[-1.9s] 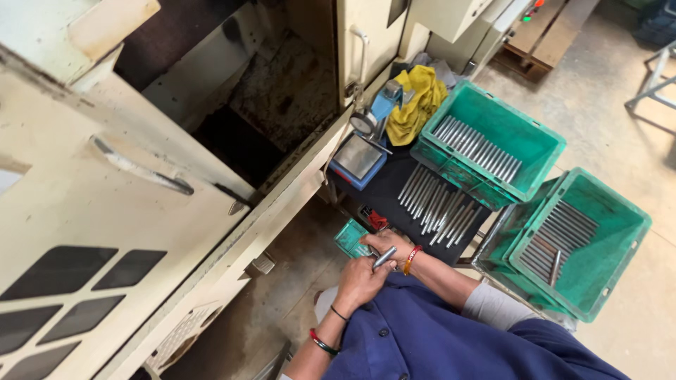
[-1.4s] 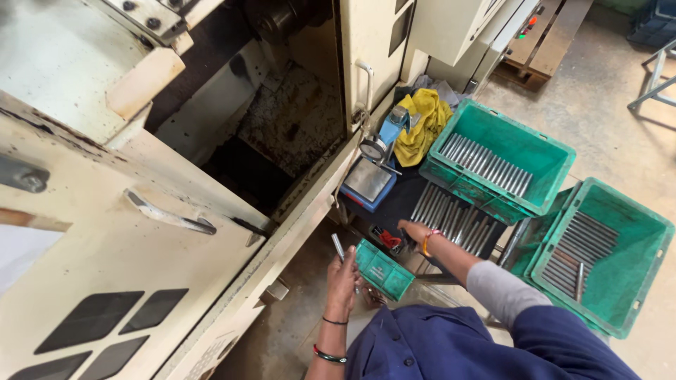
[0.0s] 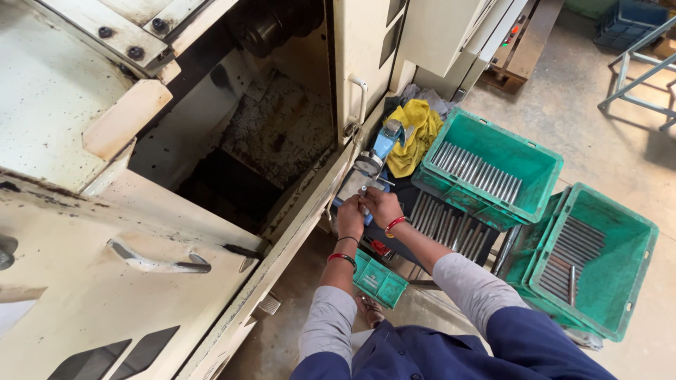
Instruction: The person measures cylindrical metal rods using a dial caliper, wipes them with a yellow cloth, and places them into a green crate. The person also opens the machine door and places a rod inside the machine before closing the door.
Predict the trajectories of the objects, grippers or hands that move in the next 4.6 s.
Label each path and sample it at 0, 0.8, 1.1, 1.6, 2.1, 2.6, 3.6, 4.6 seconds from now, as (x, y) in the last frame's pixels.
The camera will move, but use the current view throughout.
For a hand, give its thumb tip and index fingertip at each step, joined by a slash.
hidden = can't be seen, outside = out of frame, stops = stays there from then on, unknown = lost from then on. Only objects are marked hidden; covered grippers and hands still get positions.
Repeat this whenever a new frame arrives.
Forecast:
machined steel rod: (362, 196) (362, 191) (361, 186) (362, 185) (362, 185) (361, 185) (461, 165) hidden
left hand: (363, 200)/(362, 194) (364, 193)/(363, 191) (362, 187)/(363, 185) (363, 187)/(362, 184) (362, 187)/(362, 185) (362, 188)/(360, 185) (441, 178)/(443, 170) (473, 170)/(473, 166)
right hand: (362, 199)/(363, 191) (362, 194)/(363, 189) (359, 189)/(364, 187) (360, 189)/(366, 187) (360, 189)/(363, 187) (358, 189)/(357, 179) (466, 163)/(468, 159) (492, 173)/(491, 171)

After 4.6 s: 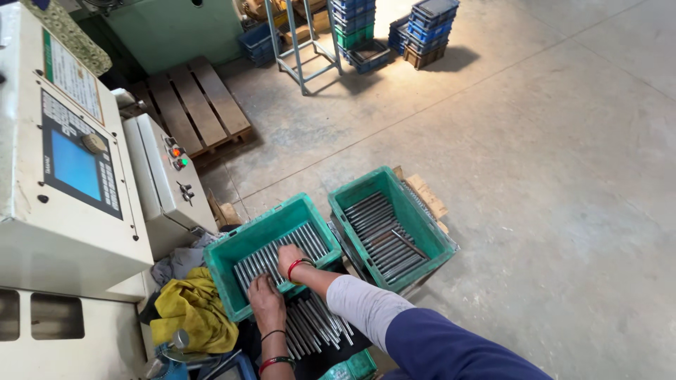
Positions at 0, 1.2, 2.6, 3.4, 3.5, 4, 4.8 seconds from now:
yellow cloth: (193, 312) (193, 312) (193, 312) outside outside outside outside
plain steel rod: hidden (331, 298) (221, 350) outside outside outside hidden
left hand: (270, 278)/(267, 273) outside outside outside outside outside outside
right hand: (282, 260)/(282, 257) (319, 322)/(322, 299) (213, 352)/(201, 354) outside outside outside outside

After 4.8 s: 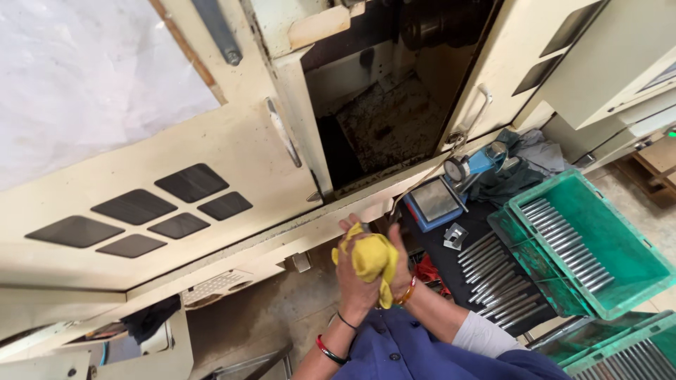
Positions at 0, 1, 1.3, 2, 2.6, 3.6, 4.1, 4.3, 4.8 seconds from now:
yellow cloth: (370, 262) (356, 247) (351, 241) (368, 252) (351, 255) (546, 182) (513, 180) (512, 176) (512, 170)
plain steel rod: hidden hidden hidden hidden (405, 259) hidden hidden hidden (534, 169)
left hand: (389, 259)/(368, 234) (329, 221)/(341, 211) (354, 226)/(348, 216) (374, 239)/(370, 231) (315, 238)/(321, 225) (380, 265)/(394, 257) (351, 250)/(368, 249) (340, 245)/(357, 247) (357, 243)/(358, 243)
right hand: (397, 224)/(350, 219) (407, 198)/(391, 191) (368, 240)/(359, 222) (392, 232)/(370, 228) (393, 240)/(379, 237) (568, 182)/(567, 167) (507, 169)/(521, 161) (497, 171)/(524, 159) (499, 175)/(550, 152)

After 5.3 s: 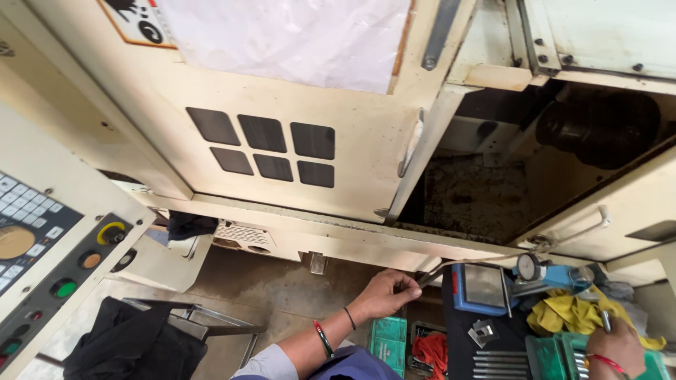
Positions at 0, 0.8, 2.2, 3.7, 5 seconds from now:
plain steel rod: (606, 322) (604, 324) (405, 243) (394, 168) (394, 167)
cream sliding machine door: (269, 84) (269, 84) (275, 82) (308, 90) (316, 91)
left hand: (418, 293)/(413, 292) (395, 285)/(391, 282) (418, 177)/(415, 163) (373, 163)/(372, 174) (387, 165)/(384, 171)
right hand: (603, 318)/(608, 318) (575, 321)/(605, 321) (389, 237)/(393, 229) (378, 154)/(369, 166) (379, 154)/(371, 171)

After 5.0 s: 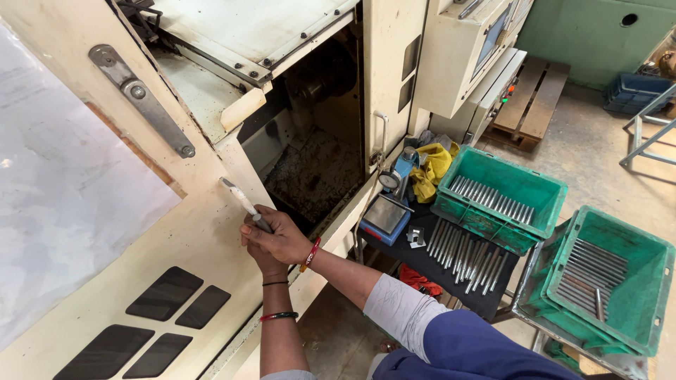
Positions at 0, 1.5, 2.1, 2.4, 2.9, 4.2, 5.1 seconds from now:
plain steel rod: (262, 224) (262, 223) (265, 220) (266, 219) (269, 216) (269, 215) (274, 209)
cream sliding machine door: (121, 248) (122, 250) (116, 248) (113, 248) (94, 270) (90, 272) (80, 272)
left hand: (252, 226)/(254, 232) (259, 221)/(253, 225) (251, 224)/(255, 227) (246, 230)/(257, 231) (278, 214)/(261, 200) (277, 211)/(258, 200) (269, 209)/(261, 202)
right hand: (241, 229)/(250, 245) (241, 229)/(252, 246) (243, 225)/(254, 241) (247, 224)/(254, 237) (249, 220)/(253, 230) (251, 219)/(255, 230) (257, 214)/(261, 222)

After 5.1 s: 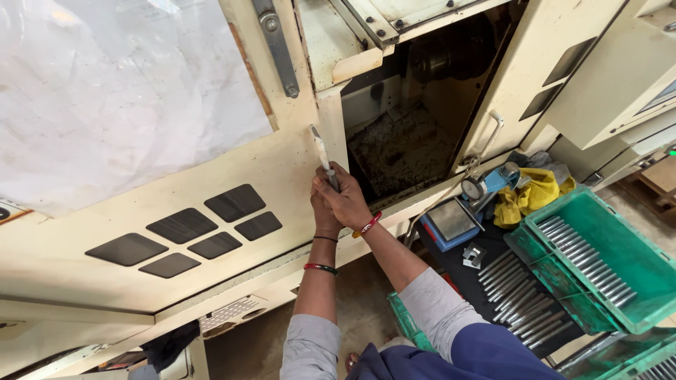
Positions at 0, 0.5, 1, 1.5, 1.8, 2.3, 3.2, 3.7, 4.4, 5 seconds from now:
plain steel rod: (334, 180) (337, 178) (334, 181) (331, 184) (330, 184) (333, 186) (340, 198) (280, 192) (206, 173) (227, 154)
cream sliding machine door: (174, 167) (171, 165) (166, 166) (166, 166) (166, 166) (166, 166) (144, 175) (37, 218) outside outside
machined steel rod: hidden hidden hidden hidden hidden hidden hidden hidden (189, 153) (212, 147)
left hand: (333, 176)/(329, 167) (342, 178)/(334, 175) (335, 238)/(320, 203) outside (664, 330)/outside (551, 312)/(581, 250) (323, 167)/(311, 171) (218, 196)/(212, 204) (122, 239)/(119, 247) (92, 255)/(91, 264)
right hand: (317, 180)/(318, 188) (319, 178)/(319, 183) (313, 182)/(317, 188) (311, 184)/(328, 197) (311, 184)/(330, 197) (315, 186)/(327, 196) (325, 195)/(319, 193) (272, 171)/(276, 175) (182, 140)/(217, 148) (223, 138)/(239, 131)

